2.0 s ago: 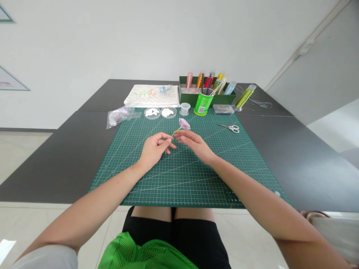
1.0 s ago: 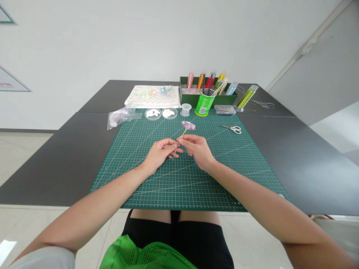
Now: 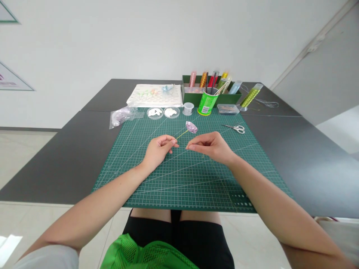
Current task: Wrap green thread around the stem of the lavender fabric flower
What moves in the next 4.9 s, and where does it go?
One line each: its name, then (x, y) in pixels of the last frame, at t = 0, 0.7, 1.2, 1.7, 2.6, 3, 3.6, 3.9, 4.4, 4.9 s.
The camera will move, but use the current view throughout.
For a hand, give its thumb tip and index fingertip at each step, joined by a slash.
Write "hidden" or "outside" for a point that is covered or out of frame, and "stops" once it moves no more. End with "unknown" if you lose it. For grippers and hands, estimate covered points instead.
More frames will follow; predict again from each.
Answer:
lavender fabric flower with stem: (191, 128) (212, 159) (186, 118) (196, 140) (198, 132) (199, 136) (187, 121) (188, 122) (186, 123) (204, 155)
thin green thread: (183, 146) (188, 143) hidden hidden (184, 155) (190, 157) (199, 159) (201, 168) (176, 143) (183, 146)
left hand: (177, 140)/(177, 143) (189, 157)/(188, 161) (174, 136)/(172, 140) (180, 149)/(179, 153) (182, 149)/(178, 152) (180, 150)/(181, 149) (175, 139)/(173, 142) (176, 139)/(173, 142) (173, 139)/(172, 141) (183, 154)/(182, 157)
right hand: (188, 146)/(186, 150) (195, 134)/(186, 131) (188, 152)/(182, 153) (198, 149)/(187, 152) (194, 161)/(184, 163) (192, 162)/(181, 163) (193, 133)/(196, 137) (187, 138)/(181, 138) (182, 147)/(178, 152) (192, 142)/(187, 144)

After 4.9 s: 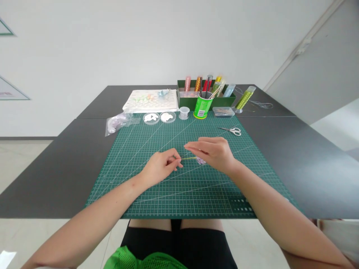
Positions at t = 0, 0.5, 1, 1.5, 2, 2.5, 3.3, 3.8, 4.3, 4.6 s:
lavender fabric flower with stem: (201, 161) (211, 167) (185, 127) (183, 138) (187, 134) (190, 134) (186, 131) (179, 139) (174, 142) (174, 143)
thin green thread: (179, 151) (186, 153) (173, 150) (172, 156) (204, 188) (201, 187) (204, 185) (204, 188) stops
left hand: (180, 160)/(179, 164) (185, 163)/(182, 167) (166, 141)/(166, 144) (167, 146)/(169, 148) (172, 145)/(172, 147) (176, 147)/(175, 148) (177, 148)/(177, 152) (179, 152)/(181, 147) (177, 148)/(180, 149) (177, 148)/(180, 150)
right hand: (187, 148)/(183, 150) (184, 144)/(184, 146) (177, 158)/(177, 160) (175, 167)/(173, 168) (173, 156)/(169, 145) (174, 144)/(176, 145) (175, 149)/(177, 151) (171, 160)/(175, 162) (170, 164)/(171, 165) (170, 163)/(171, 164)

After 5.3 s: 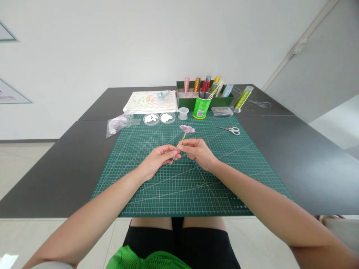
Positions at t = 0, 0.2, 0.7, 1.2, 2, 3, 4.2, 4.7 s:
lavender fabric flower with stem: (187, 130) (188, 130) (186, 130) (185, 131) (205, 159) (186, 132) (203, 163) (203, 154)
thin green thread: (202, 183) (202, 183) (203, 183) (206, 179) (183, 149) (174, 156) (184, 150) (181, 150)
left hand: (180, 152)/(179, 154) (179, 151)/(178, 154) (179, 149)/(175, 152) (174, 148)/(171, 151) (183, 164)/(180, 167) (168, 145)/(167, 150) (180, 162)/(178, 167) (180, 158)/(178, 161)
right hand: (177, 146)/(177, 149) (177, 147)/(177, 149) (176, 147)/(176, 149) (177, 153)/(174, 155) (192, 139)/(181, 135) (187, 167)/(177, 168) (196, 135)/(186, 139) (189, 137)/(181, 145)

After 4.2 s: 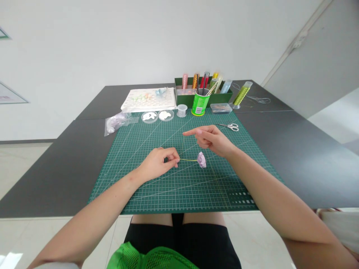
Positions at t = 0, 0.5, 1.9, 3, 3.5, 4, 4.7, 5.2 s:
lavender fabric flower with stem: (201, 160) (202, 150) (179, 126) (174, 120) (169, 116) (180, 123) (181, 125) (187, 120)
thin green thread: (182, 147) (180, 147) (199, 163) (173, 139) hidden hidden hidden hidden
left hand: (178, 159)/(177, 164) (178, 155)/(176, 158) (166, 140)/(167, 141) (163, 138)/(163, 138) (159, 135)/(160, 135) (167, 142)/(167, 142) (168, 142)/(168, 143) (178, 136)/(178, 138)
right hand: (194, 131)/(184, 136) (187, 134)/(179, 142) (180, 142)/(181, 146) (177, 140)/(181, 151) unknown

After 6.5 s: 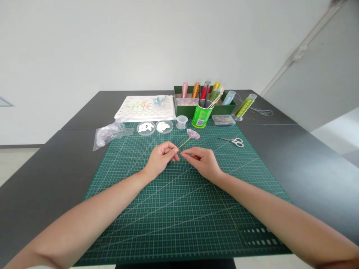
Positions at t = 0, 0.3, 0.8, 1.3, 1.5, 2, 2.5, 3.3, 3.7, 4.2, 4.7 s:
lavender fabric flower with stem: (193, 134) (195, 142) (209, 164) (213, 163) (206, 145) (188, 131) (193, 141) (212, 165) (201, 139) (188, 129) (194, 139)
thin green thread: (224, 201) (227, 207) (226, 197) (223, 194) (221, 188) (222, 192) (223, 197) (222, 196) (217, 186) (219, 189) (220, 195)
left hand: (180, 149)/(178, 153) (177, 151)/(176, 155) (186, 165)/(184, 169) (189, 165)/(186, 168) (185, 156)/(182, 159) (172, 144)/(171, 147) (174, 151)/(174, 154) (186, 169)/(185, 172) (179, 150)/(178, 153) (171, 141)/(170, 144) (176, 150)/(175, 152)
right hand: (182, 155)/(180, 158) (181, 164)/(178, 168) (198, 142)/(191, 142) (192, 147)/(183, 143) (191, 149)/(183, 147) (188, 161)/(180, 163) (192, 166)/(186, 166) (192, 149)/(183, 143) (189, 152)/(180, 146) (186, 161)/(180, 162) (194, 172)/(183, 173)

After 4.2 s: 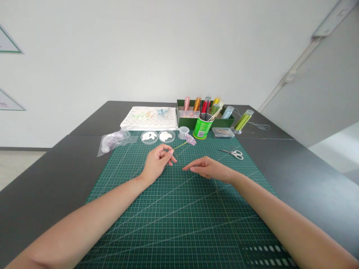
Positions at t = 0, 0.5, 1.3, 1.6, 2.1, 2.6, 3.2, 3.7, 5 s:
lavender fabric flower with stem: (190, 140) (196, 149) (223, 191) (214, 164) (199, 150) (198, 148) (189, 138) (199, 150) (189, 138)
thin green thread: (220, 200) (221, 205) (233, 210) (220, 196) (220, 203) (220, 207) (200, 155) hidden (197, 149)
left hand: (174, 150)/(173, 153) (178, 159)/(178, 161) (193, 181)/(193, 184) (186, 167)/(186, 172) (177, 158)/(178, 162) (177, 157)/(179, 159) (177, 154)/(178, 155) (182, 161)/(183, 165) (178, 156)/(179, 157)
right hand: (187, 170)/(181, 172) (196, 180)/(185, 182) (208, 145)/(189, 158) (197, 158)/(186, 162) (192, 181)/(180, 176) (192, 175)/(179, 172) (201, 147)/(202, 143) (181, 161)/(178, 160) (214, 145)/(211, 148)

